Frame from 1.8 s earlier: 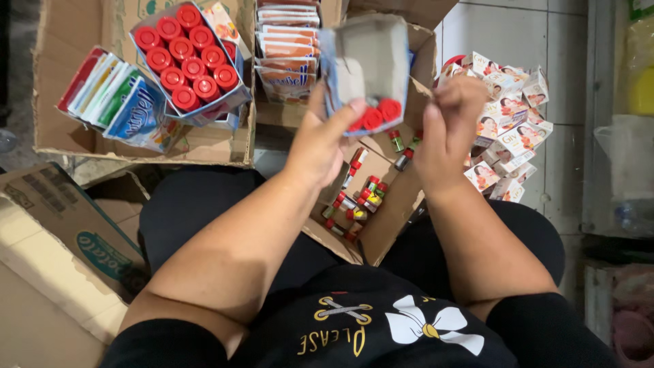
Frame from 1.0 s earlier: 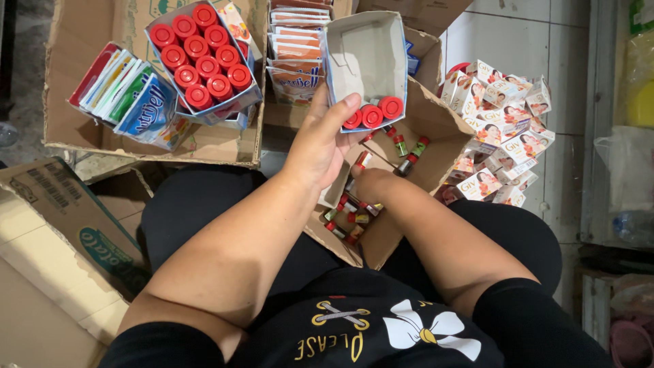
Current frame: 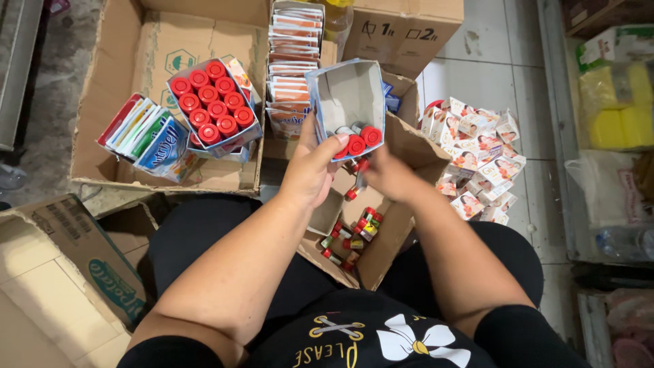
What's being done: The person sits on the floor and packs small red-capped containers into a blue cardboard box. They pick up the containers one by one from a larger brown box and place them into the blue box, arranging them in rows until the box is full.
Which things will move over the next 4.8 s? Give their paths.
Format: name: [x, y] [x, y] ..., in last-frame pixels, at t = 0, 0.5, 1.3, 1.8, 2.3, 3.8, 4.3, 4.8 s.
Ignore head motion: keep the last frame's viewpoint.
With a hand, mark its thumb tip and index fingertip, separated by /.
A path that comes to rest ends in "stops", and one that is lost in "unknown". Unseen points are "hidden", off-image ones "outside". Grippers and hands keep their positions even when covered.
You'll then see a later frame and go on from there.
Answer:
blue cardboard box with eagle print: [347, 108] [363, 120] [348, 112] [344, 112] [346, 113] [333, 107] stops
dark bottle with red cap: [362, 165] [385, 131] [361, 120] [358, 120] [360, 121] [352, 115] stops
dark bottle with red cap: hidden hidden hidden hidden [363, 190] [338, 123] stops
left hand: [340, 139]/[329, 105] [362, 148]/[345, 118] [348, 139]/[332, 109] [345, 138]/[329, 109] [345, 137]/[329, 108] [331, 130]/[316, 102] stops
right hand: [368, 172]/[368, 151] [390, 143]/[398, 126] [392, 194]/[394, 185] [387, 207]/[387, 194] [372, 192]/[374, 176] [330, 140]/[323, 131] [364, 220]/[348, 211] [322, 175]/[322, 158]

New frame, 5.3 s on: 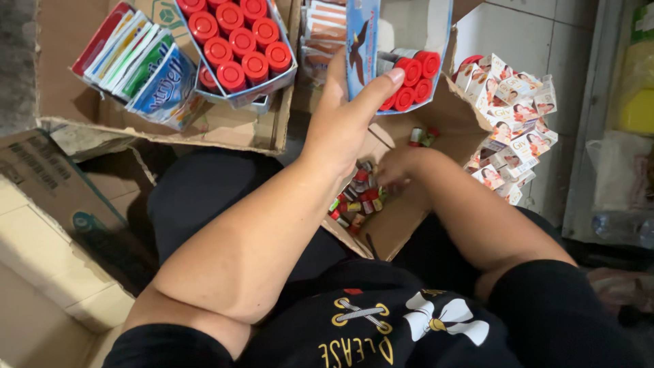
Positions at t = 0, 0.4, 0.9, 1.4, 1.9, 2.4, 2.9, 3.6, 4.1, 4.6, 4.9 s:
blue cardboard box with eagle print: [396, 49] [399, 55] [397, 64] [392, 65] [395, 63] [413, 38] [446, 100] [395, 55] [397, 43] [402, 61] [427, 93]
dark bottle with red cap: [422, 62] [424, 62] [421, 64] [420, 60] [422, 59] [437, 59] [449, 136] [419, 67] [422, 58] [424, 78] [441, 113]
dark bottle with red cap: [405, 70] [405, 69] [404, 70] [404, 66] [405, 64] [415, 66] [437, 132] [395, 76] [394, 69] [404, 83] [423, 115]
dark bottle with red cap: hidden hidden hidden hidden hidden [451, 147] [484, 119] [372, 80] [372, 74] [386, 86] [407, 113]
left hand: [393, 77]/[376, 41] [395, 79]/[371, 43] [392, 77]/[376, 39] [392, 72]/[376, 35] [394, 71]/[378, 35] [396, 69]/[382, 31] [429, 127]/[419, 85] [367, 66]/[372, 48] [368, 58]/[368, 28] [391, 72]/[382, 54] [417, 98]/[409, 79]
right hand: [381, 187]/[390, 182] [403, 157]/[417, 143] [407, 156]/[413, 140] [409, 180]/[410, 173] [361, 185]/[361, 168] [465, 162]/[480, 136] [478, 144]/[519, 139] [384, 140]/[388, 124] [366, 184]/[362, 174] [480, 111]/[481, 86] [485, 114]/[519, 83]

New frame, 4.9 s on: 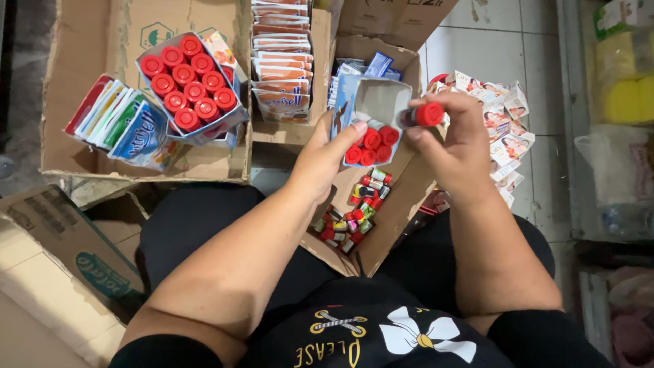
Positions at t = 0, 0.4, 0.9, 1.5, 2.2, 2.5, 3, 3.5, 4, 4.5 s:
blue cardboard box with eagle print: [370, 119] [372, 120] [348, 97] [348, 96] [378, 127] [376, 128] [377, 129] [353, 106] [341, 99] [337, 97]
dark bottle with red cap: [386, 134] [390, 137] [368, 108] [370, 108] [392, 146] [393, 148] [385, 133] [376, 118] [364, 111] [361, 109]
dark bottle with red cap: [371, 138] [374, 140] [353, 115] [354, 114] [379, 148] [380, 150] [382, 152] [361, 125] [350, 117] [346, 115]
dark bottle with red cap: [357, 138] [358, 140] [337, 120] [338, 118] hidden hidden hidden [346, 126] [335, 119] [330, 117]
dark bottle with red cap: [421, 116] [388, 117] [363, 87] [364, 88] [390, 127] [389, 127] [383, 113] [377, 98] [364, 90] [362, 88]
dark bottle with red cap: hidden hidden hidden hidden [431, 115] [431, 118] [393, 131] [354, 102] [342, 94] [338, 92]
left hand: [358, 125]/[356, 108] [361, 127]/[358, 112] [333, 106]/[330, 87] [333, 106]/[328, 88] [370, 138]/[365, 116] [370, 139]/[367, 117] [372, 141]/[370, 120] [339, 114]/[338, 98] [326, 108]/[323, 90] [323, 105]/[323, 89]
right hand: [411, 131]/[431, 102] [400, 129]/[400, 115] [360, 191]/[352, 175] [373, 150]/[379, 143] [452, 119]/[439, 91] [449, 119]/[436, 77] [391, 145]/[405, 129] [395, 139]/[390, 127] [378, 191]/[375, 176] [373, 174]/[384, 163]

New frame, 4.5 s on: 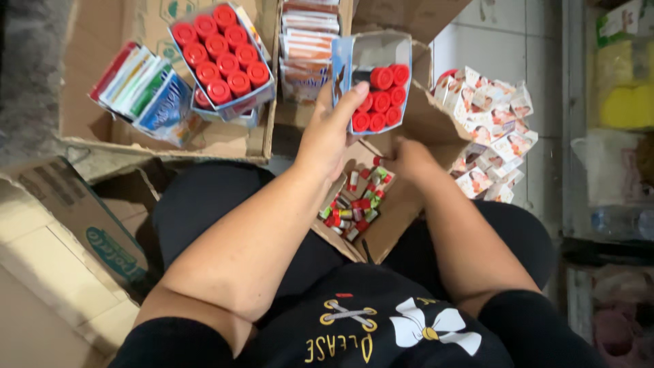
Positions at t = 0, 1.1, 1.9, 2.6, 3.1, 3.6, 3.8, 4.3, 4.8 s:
blue cardboard box with eagle print: [372, 83] [404, 110] [383, 83] [387, 76] [415, 102] [418, 107] [393, 103] [390, 97] [398, 87]
dark bottle with red cap: [395, 96] [423, 130] [408, 84] [411, 83] [432, 122] [435, 126] [419, 96] [415, 87] [421, 97]
dark bottle with red cap: [380, 101] [409, 130] [391, 90] [392, 89] [413, 123] [415, 126] [399, 99] [396, 89] [402, 99]
dark bottle with red cap: [399, 75] [417, 112] [393, 66] [394, 65] [422, 104] [428, 108] [426, 103] [419, 90] [412, 77]
dark bottle with red cap: [374, 78] [398, 108] [372, 66] [373, 65] [402, 96] [408, 102] [406, 98] [399, 86] [392, 73]
dark bottle with red cap: hidden [440, 108] [411, 61] [413, 60] [440, 104] [444, 107] [442, 102] [435, 88] [428, 73]
dark bottle with red cap: hidden hidden hidden [362, 191] [502, 111] [442, 84] [440, 80] [434, 69] [427, 56]
left hand: [360, 89]/[356, 74] [396, 126]/[390, 98] [370, 90]/[358, 61] [371, 88]/[359, 62] [398, 113]/[390, 89] [395, 122]/[381, 90] [379, 98]/[371, 70] [377, 88]/[372, 65] [386, 91]/[378, 60]
right hand: [385, 165]/[397, 155] [443, 123]/[449, 100] [348, 209]/[337, 194] [362, 204]/[353, 188] [493, 121]/[535, 113] [465, 119]/[475, 102] [424, 129]/[425, 118] [356, 226]/[335, 212] [449, 144]/[471, 121]

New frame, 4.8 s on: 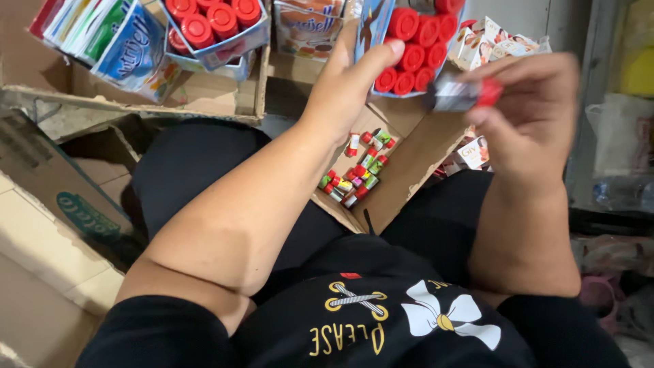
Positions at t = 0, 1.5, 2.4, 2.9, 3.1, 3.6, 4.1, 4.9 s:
blue cardboard box with eagle print: [409, 43] [384, 60] [464, 72] [462, 74] [445, 59] outside outside outside
blue cardboard box with yellow label: hidden hidden hidden hidden hidden [313, 162] [313, 162] [341, 151]
dark bottle with red cap: [435, 56] [421, 44] [463, 108] [465, 107] [458, 90] outside hidden hidden
dark bottle with red cap: [412, 58] [393, 46] [436, 105] [438, 102] [428, 87] [402, 6] hidden hidden
dark bottle with red cap: hidden hidden [417, 101] [417, 94] [407, 79] [371, 9] hidden hidden
dark bottle with red cap: [426, 31] hidden [455, 86] [457, 83] [440, 61] outside hidden hidden
dark bottle with red cap: [403, 25] hidden [432, 72] [430, 67] [415, 50] outside hidden hidden
dark bottle with red cap: [447, 27] hidden hidden [484, 85] [471, 63] outside hidden hidden
dark bottle with red cap: [466, 94] hidden [495, 58] [472, 54] [451, 31] outside hidden hidden
dark bottle with red cap: hidden hidden [521, 78] [498, 58] [481, 33] outside hidden hidden
left hand: [395, 46]/[387, 9] [357, 29]/[374, 22] [428, 81]/[428, 48] [428, 70]/[438, 56] [412, 56]/[421, 37] [440, 173]/[442, 154] [427, 210]/[429, 170] [368, 91]/[352, 60]
right hand: [467, 113]/[496, 87] [352, 201]/[351, 191] [518, 98]/[580, 74] [491, 85]/[577, 31] [467, 102]/[470, 63] [453, 9]/outside outside [414, 81]/[402, 94]

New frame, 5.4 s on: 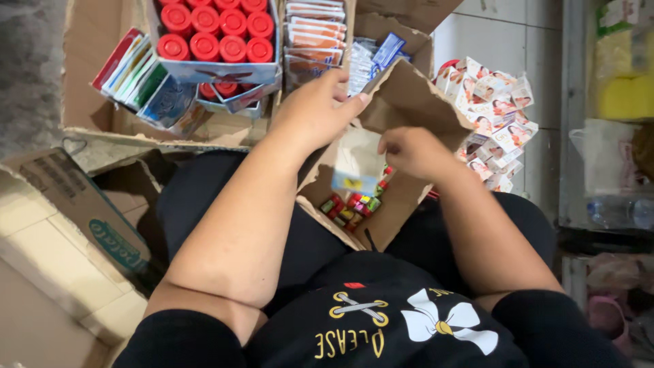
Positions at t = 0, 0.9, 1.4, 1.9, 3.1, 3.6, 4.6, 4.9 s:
blue cardboard box with yellow label: [359, 164] [403, 115] [406, 94] [403, 91] [423, 118] [429, 121] [409, 89] [399, 90]
yellow bottle with red cap: hidden hidden hidden [353, 170] [479, 130] [469, 119] [430, 99] [423, 98]
left hand: [364, 100]/[345, 75] [385, 104]/[378, 86] [369, 75]/[384, 92] [366, 70]/[382, 88] [386, 100]/[395, 99] [393, 102]/[400, 99] [375, 88]/[373, 59] [375, 81]/[371, 61]
right hand: [393, 160]/[387, 153] [420, 119]/[424, 88] [368, 193]/[349, 170] [363, 174]/[349, 162] [498, 135]/[484, 104] [476, 129]/[490, 102] [367, 188]/[357, 171] [360, 194]/[352, 187]

